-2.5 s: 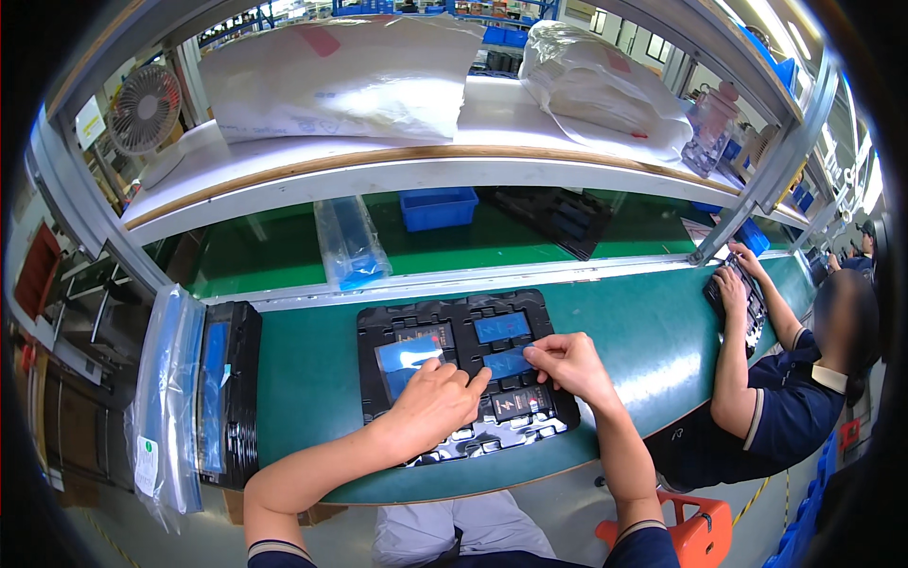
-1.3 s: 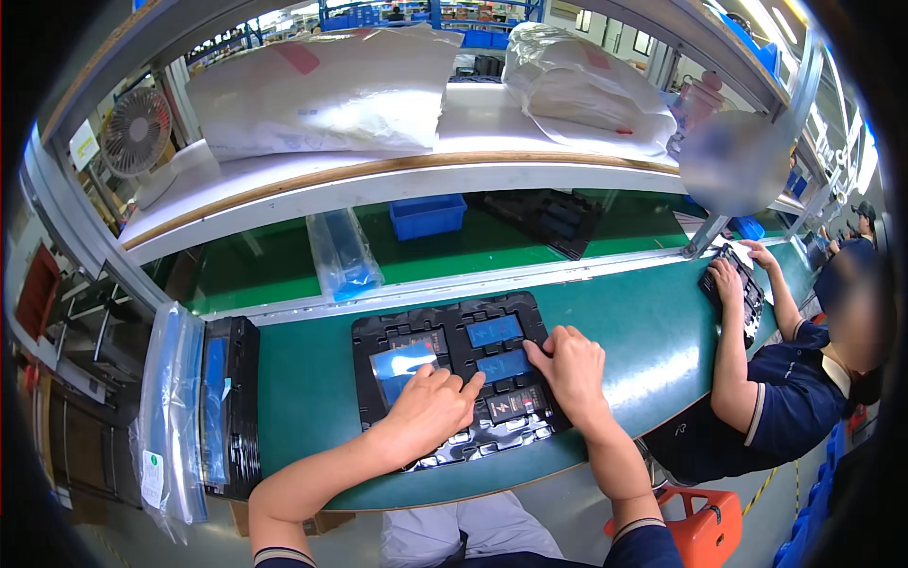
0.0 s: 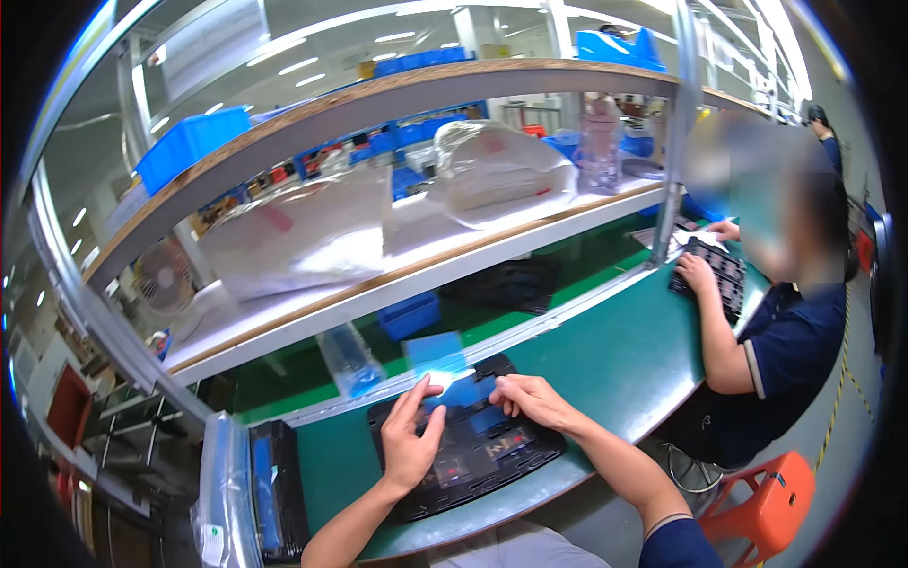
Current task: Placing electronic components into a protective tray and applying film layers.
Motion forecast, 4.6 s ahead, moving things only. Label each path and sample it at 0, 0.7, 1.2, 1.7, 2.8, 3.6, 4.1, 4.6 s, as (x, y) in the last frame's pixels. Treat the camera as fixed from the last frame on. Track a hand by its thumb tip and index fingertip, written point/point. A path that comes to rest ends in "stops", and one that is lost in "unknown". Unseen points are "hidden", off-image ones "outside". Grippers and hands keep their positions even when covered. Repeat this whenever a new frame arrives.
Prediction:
clear backing sheet with blue films: (440, 366) (454, 422) (450, 430) (452, 434) (446, 521) (442, 520) stops
small blue protective film: hidden hidden (473, 411) (475, 414) (506, 442) stops
left hand: (441, 413)/(428, 378) (458, 425)/(441, 390) (454, 418)/(456, 413) (459, 419)/(459, 422) (482, 488)/(478, 463) (475, 490)/(468, 457) (476, 488)/(468, 458) (482, 482)/(484, 457)
right hand: (496, 388)/(495, 404) (489, 408)/(490, 403) (486, 408)/(489, 404) (488, 407)/(486, 407) (522, 427)/(526, 431) (520, 430)/(526, 433) unknown

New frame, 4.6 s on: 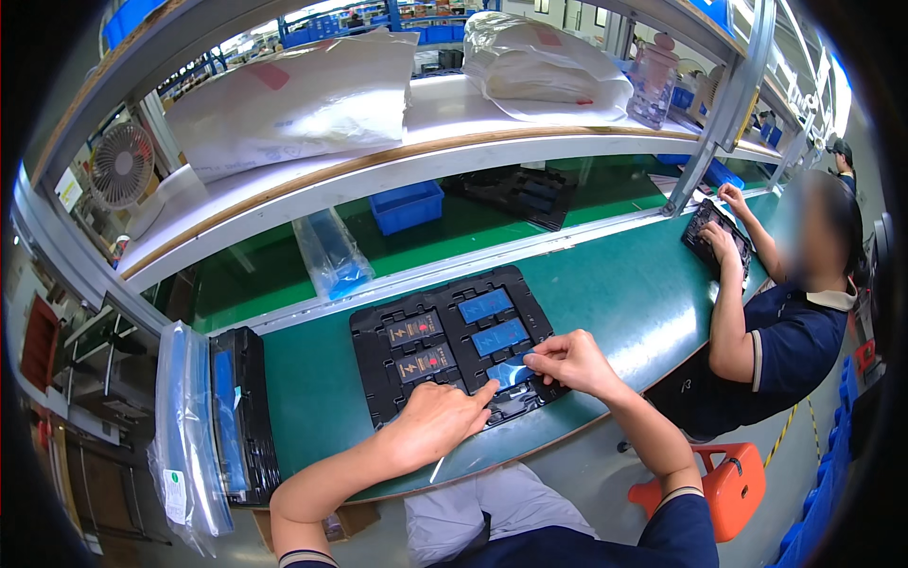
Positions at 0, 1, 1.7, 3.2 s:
clear backing sheet with blue films: (430, 454) (428, 453) (421, 443) (443, 383)
left hand: (485, 415)/(488, 384) (487, 415)/(488, 385) (485, 412)/(488, 385) (441, 352)/(442, 328)
right hand: (529, 359)/(533, 362) (526, 358)/(547, 358) (541, 334)/(557, 336) (480, 350)/(484, 343)

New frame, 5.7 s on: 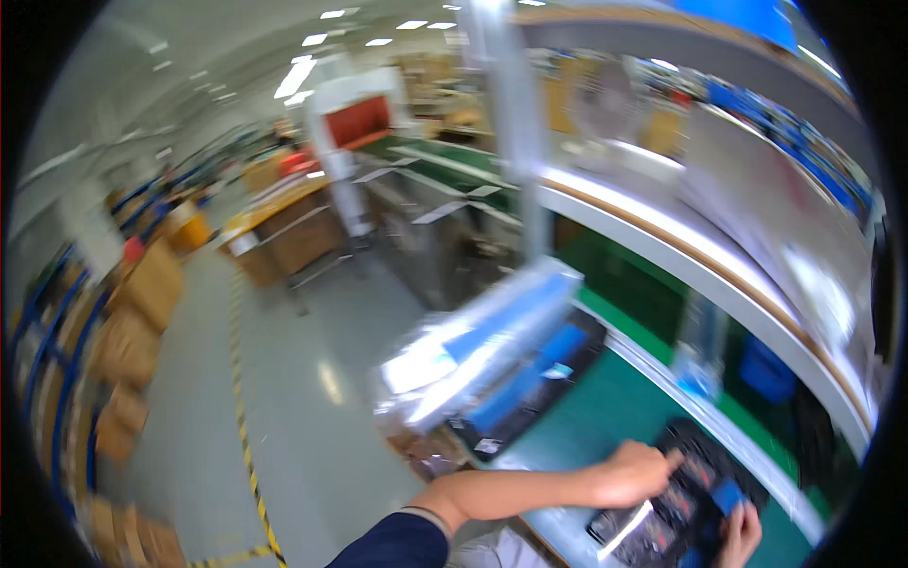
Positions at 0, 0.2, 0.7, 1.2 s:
clear backing sheet with blue films: (629, 528) (613, 518) hidden hidden
small blue protective film: (728, 497) (704, 479) hidden hidden
left hand: (651, 483)/(663, 457) (641, 469)/(645, 433) (630, 517)/(622, 504) (638, 521)/(640, 503)
right hand: (734, 507)/(729, 516) (716, 485)/(710, 484) (725, 500)/(719, 506) (727, 481)/(725, 477)

